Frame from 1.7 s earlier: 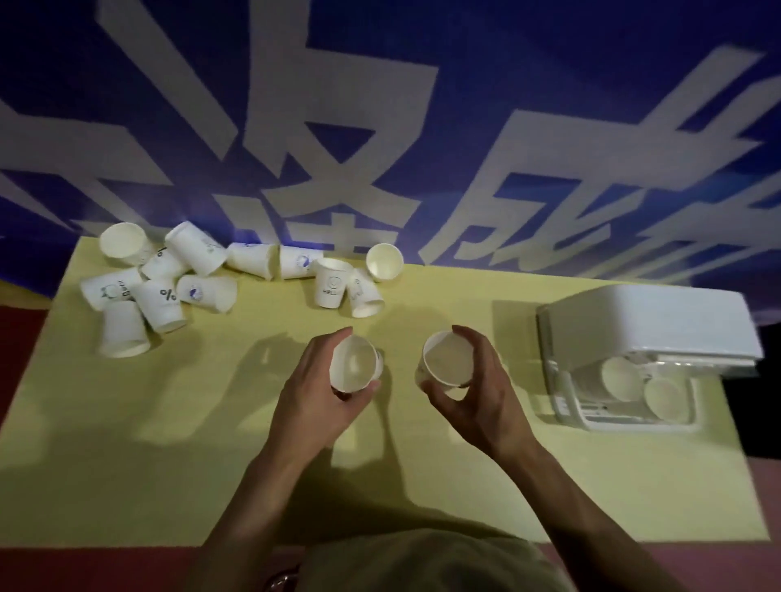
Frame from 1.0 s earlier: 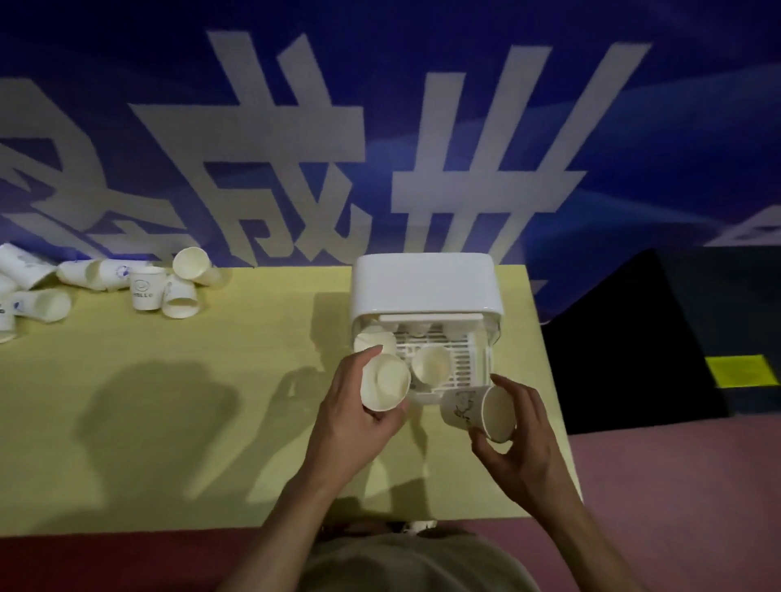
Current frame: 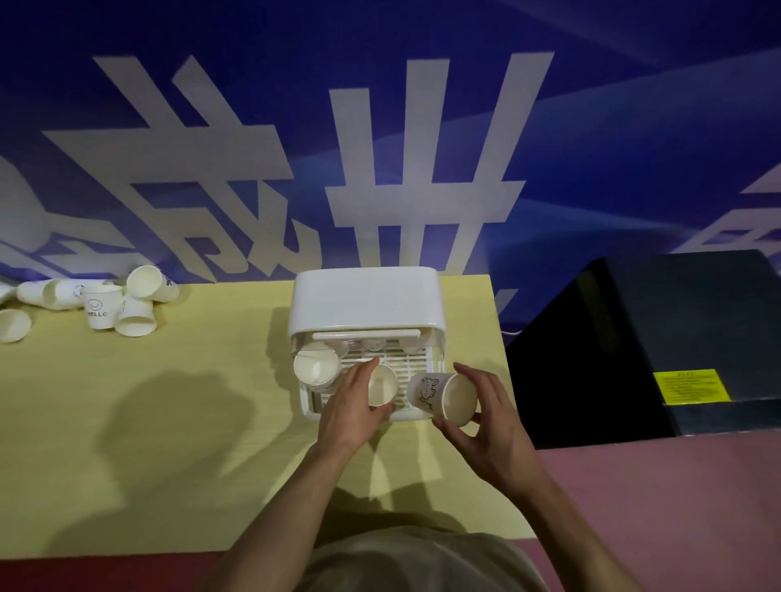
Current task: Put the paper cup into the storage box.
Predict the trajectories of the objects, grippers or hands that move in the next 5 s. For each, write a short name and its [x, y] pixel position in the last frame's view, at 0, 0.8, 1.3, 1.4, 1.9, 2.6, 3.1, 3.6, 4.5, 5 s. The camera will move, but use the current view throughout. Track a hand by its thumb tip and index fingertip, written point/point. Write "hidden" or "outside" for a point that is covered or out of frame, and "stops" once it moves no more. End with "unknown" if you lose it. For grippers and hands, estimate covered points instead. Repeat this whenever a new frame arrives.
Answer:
paper cup with cartoon drawing: [442, 397] [381, 378] [373, 383] stops
paper cup with round blue logo: [11, 326] [11, 326] [11, 326] [11, 326] [11, 326] [11, 326] [11, 326] [11, 326] [1, 327] [66, 346]
left hand: [395, 402]/[377, 355] [339, 433]/[318, 389] [291, 462]/[267, 417] [286, 463]/[261, 419] [169, 445]/[142, 407] outside outside outside outside outside
right hand: [437, 418]/[457, 364] [369, 401]/[373, 345] [360, 413]/[371, 364] [358, 412]/[372, 364] [212, 423]/[228, 385] outside outside outside outside [28, 355]/[53, 319]

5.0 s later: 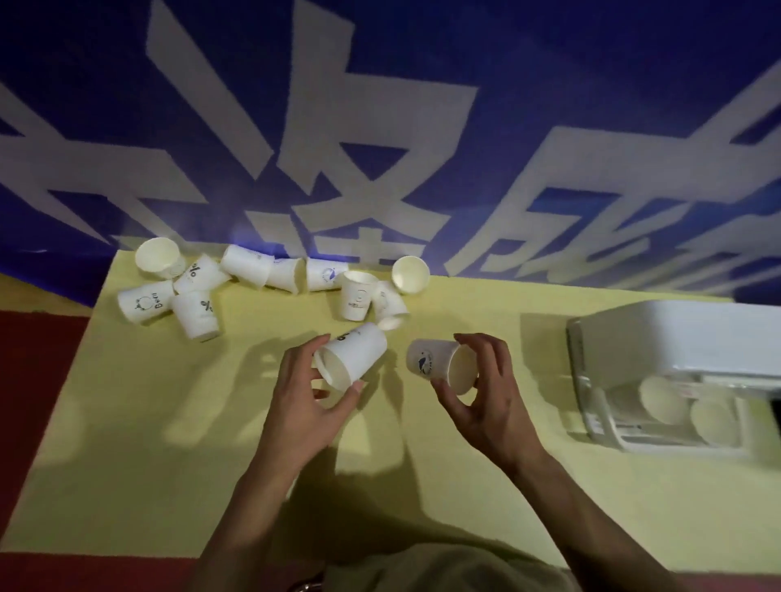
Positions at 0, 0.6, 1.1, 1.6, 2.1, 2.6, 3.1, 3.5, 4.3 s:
white paper cup with small dark print: [351, 355] [703, 460] [780, 456] [720, 436] [707, 427] [705, 421] hidden hidden hidden
paper cup with round blue logo: [441, 364] outside outside outside outside outside [778, 444] [753, 436] [748, 409]
left hand: [359, 388]/[330, 339] [739, 505]/[718, 439] outside [759, 468]/[740, 414] [742, 457]/[720, 407] [738, 474]/[723, 423] [732, 478]/[713, 430] [729, 472]/[708, 422] [731, 455]/[701, 392]
right hand: [439, 380]/[460, 340] outside outside outside outside outside [745, 461]/[740, 411] [719, 452]/[708, 398] [713, 427]/[708, 394]

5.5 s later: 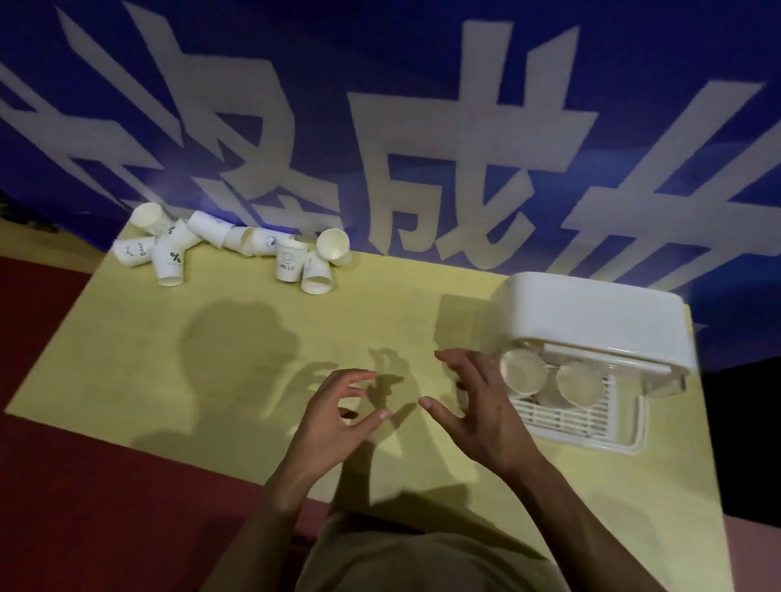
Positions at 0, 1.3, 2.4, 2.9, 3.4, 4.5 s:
paper cup with percent sign: [168, 264] [168, 259] [187, 295] [286, 327] [510, 402] [628, 402]
paper cup with HELLO smiley: [290, 260] [290, 260] [274, 262] [352, 347] [590, 428] [745, 473]
left hand: [386, 413]/[375, 375] [175, 259]/[146, 254] [188, 306]/[171, 272] [289, 352]/[279, 296] [529, 435]/[503, 376] [640, 429]/[628, 382]
right hand: [424, 396]/[438, 353] [229, 283]/[248, 259] [249, 273]/[257, 261] [333, 358]/[362, 319] [591, 453]/[619, 405] [764, 494]/outside

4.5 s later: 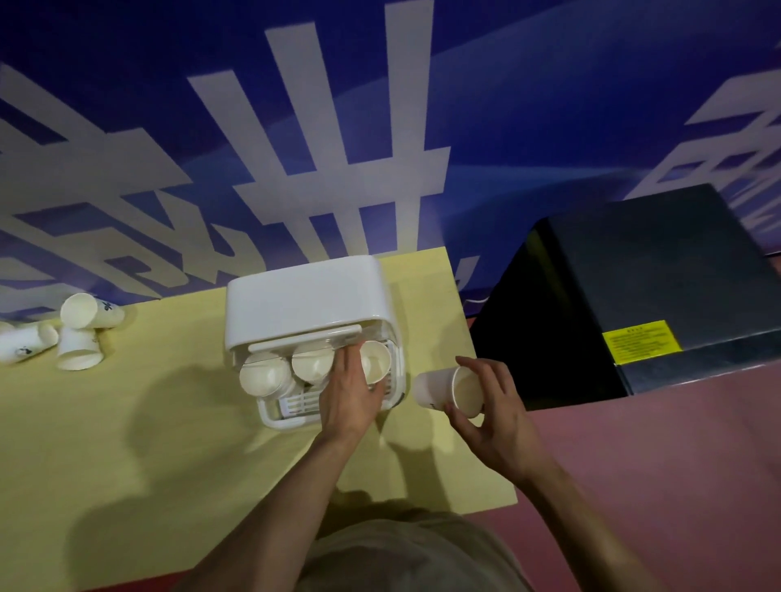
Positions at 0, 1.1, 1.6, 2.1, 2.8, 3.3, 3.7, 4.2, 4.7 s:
paper cup with percent sign: [373, 363] [371, 365] [362, 366] [347, 373] hidden hidden hidden hidden hidden
paper cup with HELLO smiley: [449, 391] [414, 367] [382, 370] [368, 370] [358, 368] stops
left hand: [385, 383]/[363, 345] [383, 390]/[364, 345] [372, 397]/[352, 351] [323, 426]/[304, 385] [266, 468]/[246, 424] [99, 458]/[71, 427] outside outside [28, 381]/[17, 355]
right hand: [447, 406]/[461, 361] [411, 382]/[423, 338] [376, 391]/[389, 347] [357, 390]/[366, 348] [343, 398]/[357, 353] [151, 448]/[175, 399] [30, 390]/[55, 344] [71, 346]/[44, 301] [73, 343]/[68, 312]

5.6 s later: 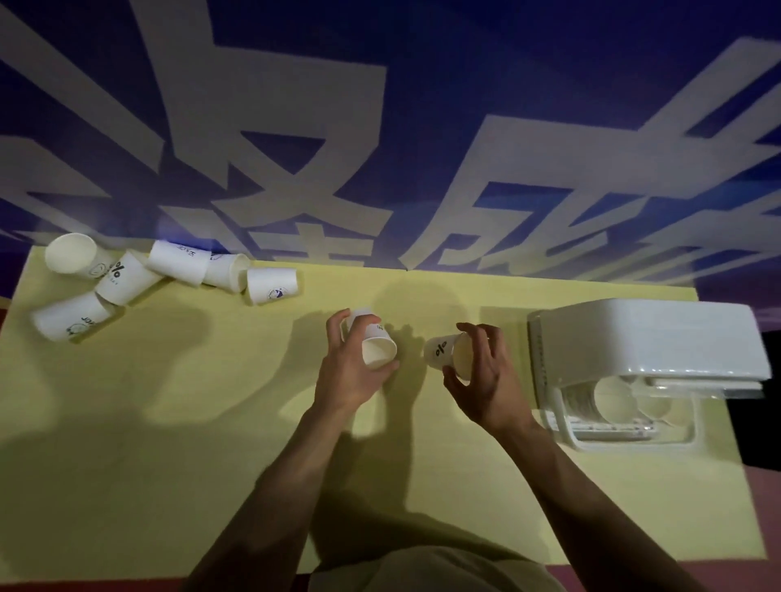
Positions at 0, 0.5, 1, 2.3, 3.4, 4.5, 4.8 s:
paper cup with animal drawing: [372, 342] [502, 422] [738, 497] [698, 420] [732, 430] hidden hidden
paper cup with percent sign: [450, 354] [566, 421] outside outside [750, 435] [677, 406] [677, 406]
left hand: [398, 364]/[379, 323] [527, 458]/[510, 395] [780, 538]/[753, 465] [709, 442]/[697, 389] [718, 471]/[706, 435] [646, 493]/[625, 455] [490, 487]/[462, 456]
right hand: [446, 371]/[461, 329] [564, 442]/[576, 392] outside outside [746, 455]/[761, 411] [712, 481]/[707, 439] [597, 487]/[590, 444]

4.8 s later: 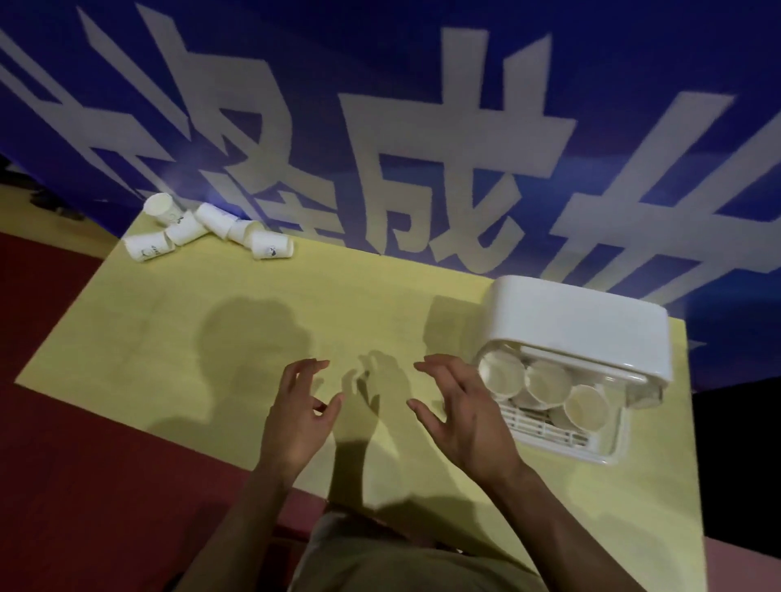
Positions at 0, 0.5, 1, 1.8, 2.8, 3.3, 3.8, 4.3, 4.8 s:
paper cup with Deer print: [149, 245] [149, 245] [149, 245] [149, 245] [162, 285] [346, 359] [593, 438] [596, 419] [598, 408]
paper cup with blue emblem: [272, 245] [272, 245] [272, 245] [255, 260] [238, 264] [433, 385] [668, 504] [697, 514] [695, 472]
left hand: [342, 394]/[327, 363] [147, 321]/[130, 294] [150, 285]/[141, 262] [151, 257]/[142, 240] [164, 293]/[165, 266] [343, 378]/[356, 333] [587, 469]/[602, 410] [588, 448]/[619, 408] [598, 429]/[622, 388]
right hand: [412, 401]/[420, 367] [248, 319]/[258, 280] [240, 270]/[246, 232] [248, 270]/[251, 243] [215, 271]/[235, 238] [417, 397]/[445, 358] [656, 524]/[705, 492] [690, 535]/[735, 502] [690, 488]/[731, 452]

